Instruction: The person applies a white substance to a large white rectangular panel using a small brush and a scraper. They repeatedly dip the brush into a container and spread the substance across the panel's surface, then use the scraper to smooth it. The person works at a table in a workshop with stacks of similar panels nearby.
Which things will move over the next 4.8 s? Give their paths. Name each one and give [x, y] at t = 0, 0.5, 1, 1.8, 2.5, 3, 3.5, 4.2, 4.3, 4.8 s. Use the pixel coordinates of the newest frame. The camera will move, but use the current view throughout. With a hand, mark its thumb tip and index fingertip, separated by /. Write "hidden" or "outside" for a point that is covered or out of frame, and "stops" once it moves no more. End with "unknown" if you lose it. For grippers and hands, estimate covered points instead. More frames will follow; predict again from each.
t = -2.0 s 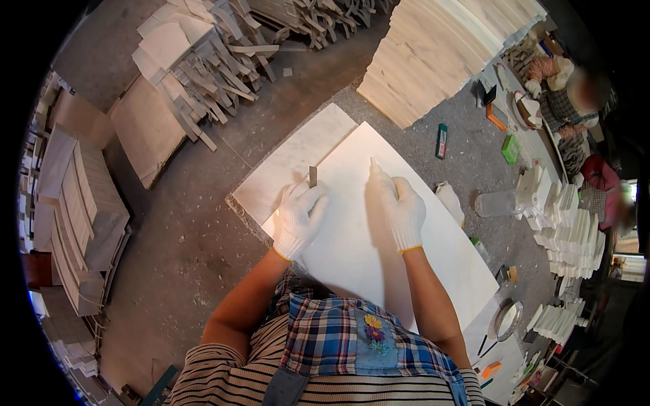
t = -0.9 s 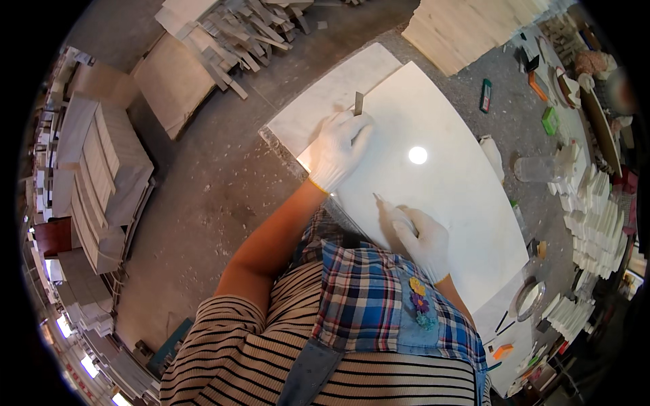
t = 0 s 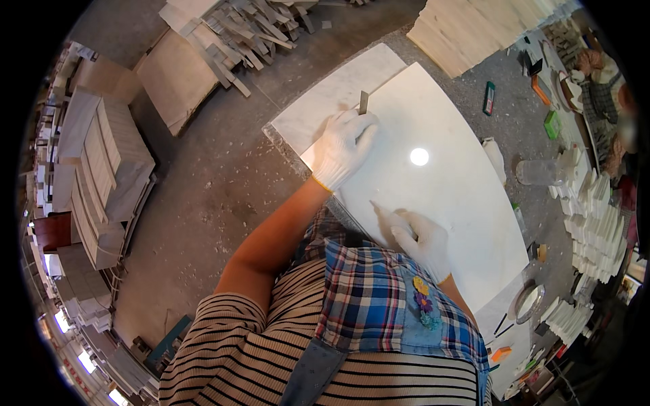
flat metal scraper blade: [364, 103] [363, 102] [362, 103] [393, 150] [440, 157] [456, 134] stops
small white glue bottle with nozzle: [392, 218] [385, 227] [388, 225] [402, 168] hidden hidden hidden hidden hidden hidden
left hand: [373, 129]/[373, 126] [372, 127]/[374, 122] [372, 128]/[373, 122] [403, 196]/[403, 177] [394, 178]/[394, 157] [374, 142]/[369, 126] [373, 144]/[369, 129] stops
right hand: [395, 228]/[397, 216] [390, 236]/[392, 224] [396, 231]/[395, 218] [419, 188]/[420, 172] [442, 175]/[439, 173] [456, 148]/[460, 147] [453, 154]/[461, 139] [453, 143]/[454, 129] [452, 146]/[452, 132] [456, 151]/[461, 132]

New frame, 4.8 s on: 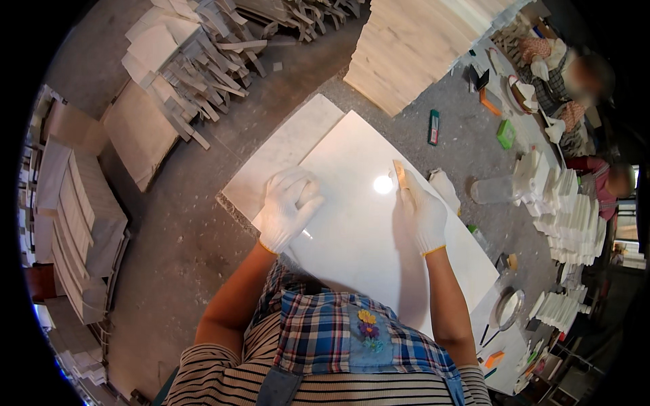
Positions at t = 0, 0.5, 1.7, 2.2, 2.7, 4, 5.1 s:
flat metal scraper blade: [400, 175] [391, 182] [361, 159] [356, 145] [372, 143] [419, 236] hidden
left hand: [317, 202]/[313, 188] [318, 203]/[312, 187] [316, 200]/[310, 187] [297, 201]/[283, 178] [288, 188]/[290, 183] [391, 272]/[383, 266] [438, 332]/[430, 321]
right hand: [402, 191]/[405, 171] [400, 197]/[398, 178] [372, 169]/[367, 156] [367, 159]/[371, 147] [383, 167]/[379, 153] [386, 282]/[395, 252] [516, 299]/[518, 295]

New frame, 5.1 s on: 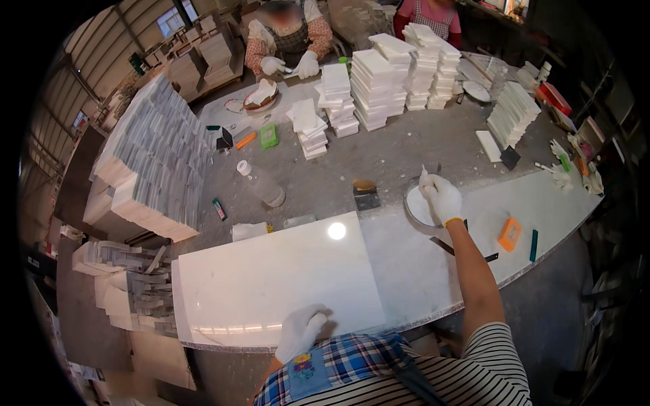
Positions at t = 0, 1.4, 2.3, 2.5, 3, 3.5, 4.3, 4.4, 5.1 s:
flat metal scraper blade: hidden [344, 235] [359, 269] [361, 270] [387, 277] [407, 288] [400, 295] [404, 295] [403, 290]
dark narrow metal blade: [442, 245] [442, 245] [425, 270] [428, 285] [436, 291] [438, 289] [403, 286] [407, 285] [405, 279]
left hand: [321, 314]/[325, 309] [361, 243]/[370, 257] [361, 286]/[365, 295] [366, 287]/[368, 293] [392, 293]/[390, 303] [407, 299]/[401, 309] [400, 301]/[398, 311] stops
right hand: [427, 187]/[429, 181] [375, 264]/[379, 241] [427, 285]/[429, 281] [432, 299]/[434, 293] [436, 307]/[447, 285] [439, 301]/[447, 282] [410, 301]/[409, 289] stops

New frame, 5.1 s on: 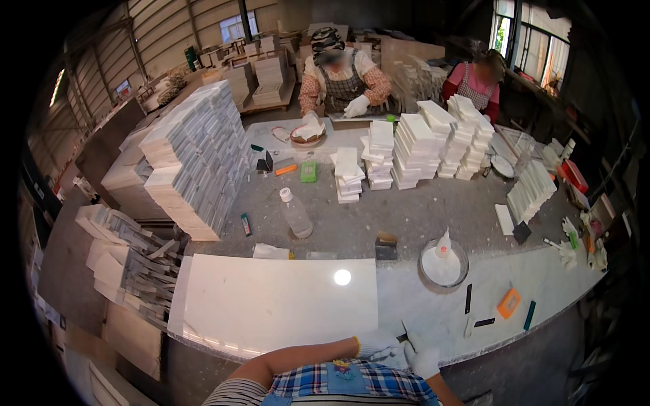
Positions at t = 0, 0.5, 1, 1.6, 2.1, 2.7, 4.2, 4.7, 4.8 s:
flat metal scraper blade: [401, 338] [397, 333] [396, 323] [400, 326] [398, 323] [400, 320] [380, 327] [318, 317] [314, 322]
dark narrow metal blade: [404, 329] [411, 324] [403, 330] [406, 319] [406, 314] [406, 309] [421, 308] stops
left hand: [397, 344]/[392, 354] [390, 335]/[386, 342] [385, 325]/[382, 327] [391, 328]/[386, 333] [397, 327]/[396, 336] [392, 328]/[390, 337] [379, 336]/[380, 348] [317, 334]/[322, 345] [315, 337]/[321, 349]
right hand: [404, 346]/[404, 337] [413, 337]/[414, 329] [403, 341]/[403, 329] [404, 336]/[405, 326] [403, 330]/[404, 321] [408, 323]/[410, 313] [399, 301]/[393, 304] [314, 323]/[308, 327] [312, 325]/[306, 332]

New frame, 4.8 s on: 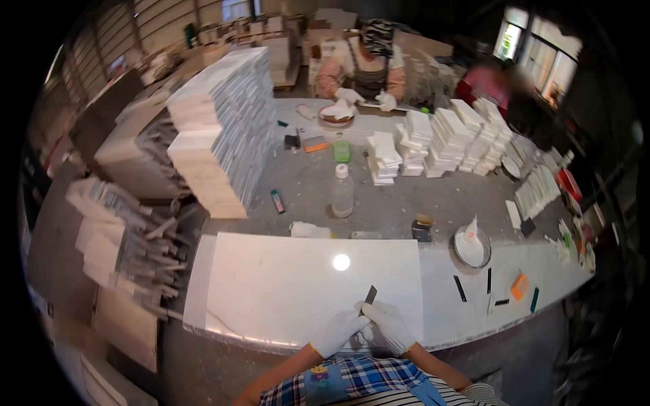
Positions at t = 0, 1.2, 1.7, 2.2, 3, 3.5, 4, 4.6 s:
large white marble panel: [315, 291] [315, 291] [315, 291] [315, 291] [317, 283] [312, 285] [327, 285] [334, 286]
flat metal scraper blade: [370, 296] [370, 274] [406, 263] [434, 260] [433, 267] [440, 261] [442, 267] [445, 264]
left hand: [369, 312]/[371, 324] [359, 294]/[360, 307] [302, 265]/[308, 278] [191, 257]/[194, 261] [201, 257]/[205, 267] [215, 253]/[213, 258] [222, 248]/[222, 255] [226, 247]/[228, 251]
right hand: [370, 299]/[361, 306] [364, 284]/[355, 290] [395, 275]/[392, 277] [427, 270]/[427, 274] [425, 276]/[421, 278] [433, 273]/[434, 270] [434, 277]/[431, 280] [440, 275]/[437, 279]

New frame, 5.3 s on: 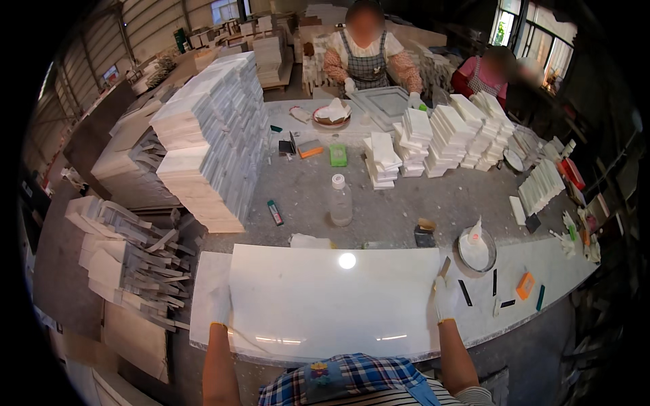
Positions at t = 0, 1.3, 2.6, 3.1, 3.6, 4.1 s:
large white marble panel: [333, 302] [327, 299] [327, 299] [316, 296] [314, 304] [309, 301]
flat metal scraper blade: [444, 268] [318, 311] [369, 298] [359, 284] [301, 326] [281, 322]
left hand: [227, 285]/[226, 288] [336, 320]/[345, 302] [219, 320]/[234, 309] [256, 278]/[262, 271] [232, 318]/[221, 307] [244, 322]/[227, 313]
right hand: [439, 278]/[439, 282] [329, 329]/[321, 330] [373, 310]/[365, 316] [359, 302]/[354, 303] [315, 330]/[311, 322] [293, 325]/[284, 316]

